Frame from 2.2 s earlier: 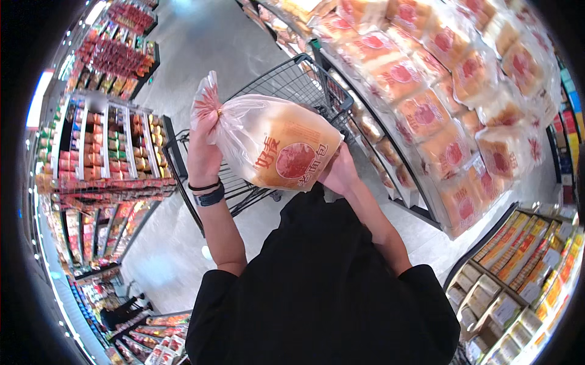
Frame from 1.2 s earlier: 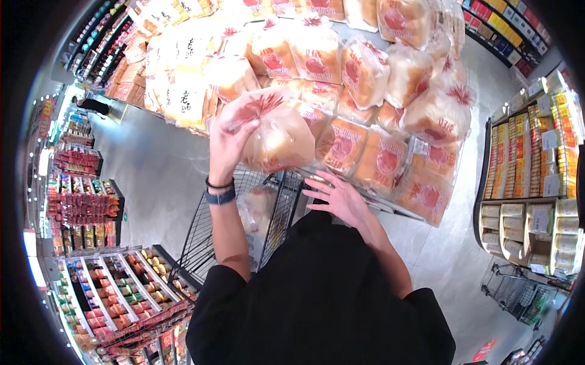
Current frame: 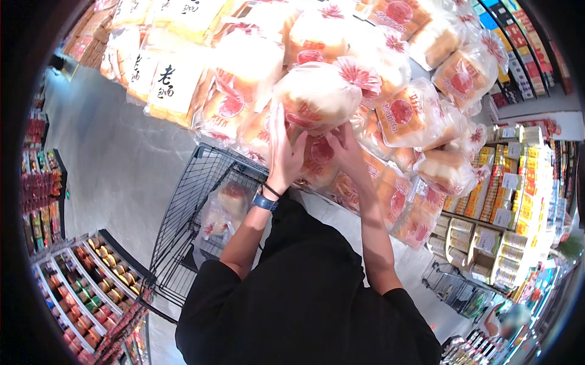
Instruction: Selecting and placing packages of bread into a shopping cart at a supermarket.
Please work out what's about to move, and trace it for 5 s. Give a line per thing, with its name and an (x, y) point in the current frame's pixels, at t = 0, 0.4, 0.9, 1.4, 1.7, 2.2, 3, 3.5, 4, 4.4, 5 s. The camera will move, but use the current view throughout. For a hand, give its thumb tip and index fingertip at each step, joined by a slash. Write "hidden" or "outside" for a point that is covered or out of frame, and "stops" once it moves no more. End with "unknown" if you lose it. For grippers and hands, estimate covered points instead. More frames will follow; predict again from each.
bagged bread loaf with red label: (318, 95) (306, 87) (304, 93) stops
bagged bread loaf with red label: hidden hidden (231, 242) (231, 242) (231, 242) (237, 228) (216, 268) (250, 319) (318, 285) (374, 256) (382, 141)
left hand: (301, 133)/(278, 105) (294, 116)/(268, 92) (293, 176)/(274, 155) (251, 264)/(244, 258) (223, 259)/(222, 256) (242, 236)/(233, 229) (215, 262)/(211, 262) (204, 340)/(187, 329) (280, 291)/(282, 278) (379, 258)/(388, 243) (386, 132)/(407, 119)
right hand: (328, 135)/(338, 112) (313, 137)/(325, 110) (342, 171)/(346, 146) (307, 265)/(297, 264) (296, 263)/(288, 262) (276, 257)/(271, 253) (281, 258)/(274, 254) (293, 278)/(276, 278) (347, 267)/(322, 263) (366, 246)/(353, 222) (358, 166)/(350, 160)

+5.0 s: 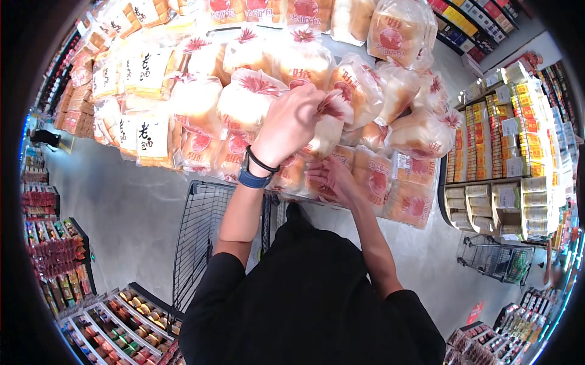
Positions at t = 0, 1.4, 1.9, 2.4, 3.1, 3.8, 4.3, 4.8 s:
bagged bread loaf with red label: (323, 126) (301, 115) stops
translucent plastic shopping bag: (235, 258) (235, 258) (235, 258) (242, 249) (206, 279) (206, 279) (237, 261) (235, 254)
left hand: (315, 115)/(329, 96) (265, 269)/(259, 263) (242, 273)/(243, 269) (239, 257)/(225, 258) (184, 363)/outside outside (238, 259)/(234, 259) (232, 253)/(226, 255)
right hand: (325, 159)/(317, 157) (327, 236)/(314, 239) (305, 244)/(295, 244) (281, 264)/(276, 263) (264, 264)/(262, 264) (267, 267)/(265, 266) (276, 266)/(274, 264) (282, 268)/(280, 265)

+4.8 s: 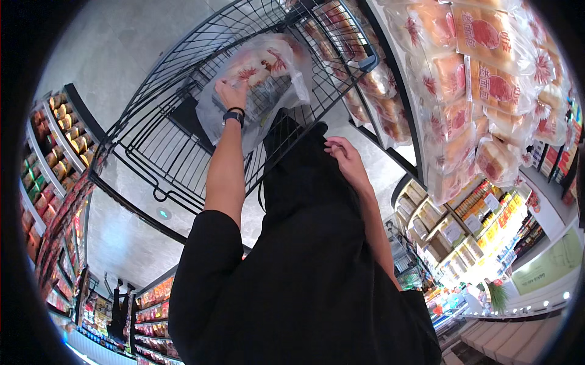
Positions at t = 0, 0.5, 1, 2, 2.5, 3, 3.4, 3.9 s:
bagged bread loaf with red label: (242, 77) (258, 129) (373, 176) (503, 175) (512, 150) (499, 131) stops
left hand: (247, 80)/(234, 78) (247, 130)/(238, 119) (326, 183)/(313, 129) (514, 172)/(518, 162) (514, 148)/(521, 141) (495, 137)/(509, 123) (501, 216)/(521, 208) (470, 326)/(463, 316)
right hand: (334, 146)/(329, 139) (327, 134)/(320, 129) (409, 156)/(377, 140) (459, 182)/(453, 162) (465, 159)/(470, 152) (466, 144)/(471, 134) (461, 165)/(466, 155) (450, 185)/(454, 176)

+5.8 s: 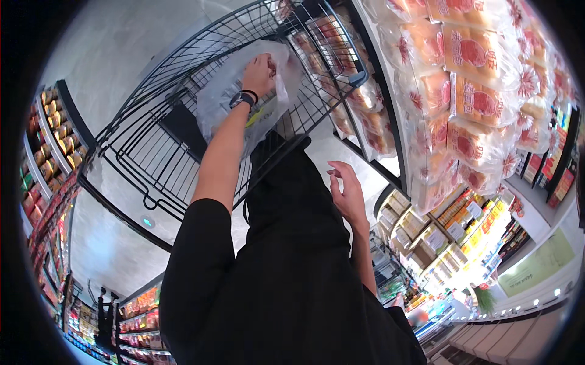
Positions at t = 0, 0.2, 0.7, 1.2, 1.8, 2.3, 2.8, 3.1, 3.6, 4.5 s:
bagged bread loaf with red label: (277, 66) (264, 75) (254, 90) (253, 89) (223, 137) (318, 156) (448, 186) (458, 186) (479, 183) (473, 179)
left hand: (274, 73)/(274, 60) (271, 76)/(269, 69) (267, 101)/(255, 90) (257, 93)/(247, 87) (182, 157)/(168, 131) (263, 202)/(240, 126) (480, 223)/(494, 200) (484, 214)/(492, 207) (490, 192)/(500, 191) (483, 147)/(489, 146)
right hand: (336, 176)/(333, 164) (329, 174)/(325, 161) (316, 175)/(312, 164) (319, 178)/(315, 167) (300, 167)/(295, 155) (371, 150)/(345, 133) (450, 208)/(445, 183) (449, 203)/(447, 186) (450, 187)/(451, 176) (452, 202)/(453, 202)

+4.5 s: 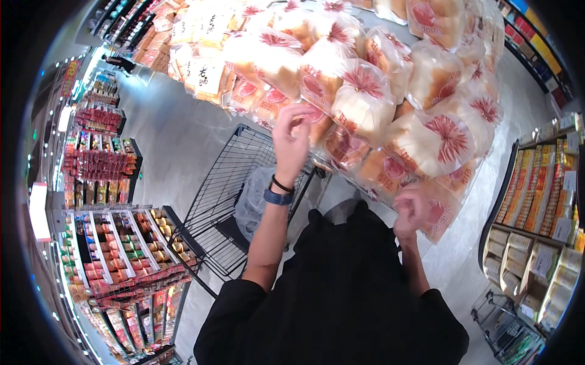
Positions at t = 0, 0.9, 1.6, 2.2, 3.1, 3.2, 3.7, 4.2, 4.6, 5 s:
bagged bread loaf with red label: (242, 55) (250, 58) (209, 79) (205, 208) (220, 217) (222, 214) (252, 202) (255, 215) (259, 221) (258, 225)
left hand: (308, 120)/(310, 112) (245, 41)/(245, 29) (197, 72)/(193, 66) (193, 207)/(190, 207) (228, 221)/(224, 221) (232, 216)/(228, 216) (260, 203)/(260, 203) (265, 216)/(265, 218) (269, 226)/(269, 224) (250, 237)/(240, 227)
right hand: (401, 199)/(399, 198) (368, 224)/(366, 217) (360, 199)/(352, 196) (315, 201)/(308, 200) (268, 204)/(267, 196) (268, 198)/(272, 193) (269, 187)/(276, 187) (273, 186)/(273, 188) (274, 187)/(275, 188) (269, 195)/(278, 193)

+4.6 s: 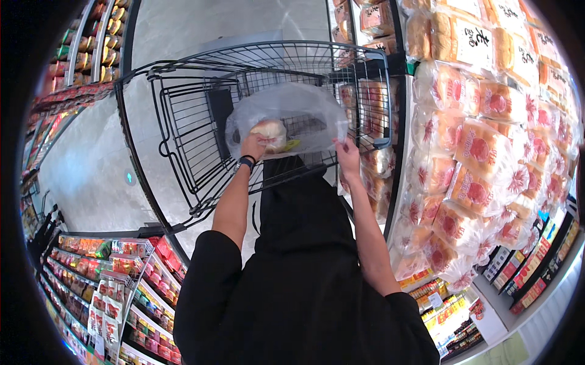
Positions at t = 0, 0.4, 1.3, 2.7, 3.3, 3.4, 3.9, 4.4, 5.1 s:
bagged bread loaf with red label: (485, 153) (485, 153) (485, 153) (477, 220) (351, 195) (330, 192) (218, 177) (295, 117) (259, 108)
translucent plastic shopping bag: (287, 120) (287, 120) (272, 109) (272, 109) (272, 109) (272, 109) (287, 115) (284, 115) (283, 121)
left hand: (265, 141)/(264, 138) (236, 138)/(236, 117) (384, 133)/(395, 111) (528, 220)/(532, 203) (356, 216)/(359, 181) (329, 222)/(329, 188) (223, 194)/(211, 179) (298, 125)/(293, 116) (255, 112)/(259, 107)
right hand: (338, 140)/(335, 139) (329, 143)/(332, 146) (370, 183)/(368, 178) (416, 217)/(408, 203) (391, 191)/(370, 182) (372, 181)/(349, 174) (331, 144)/(349, 127) (339, 134)/(347, 122) (343, 136)/(347, 127)

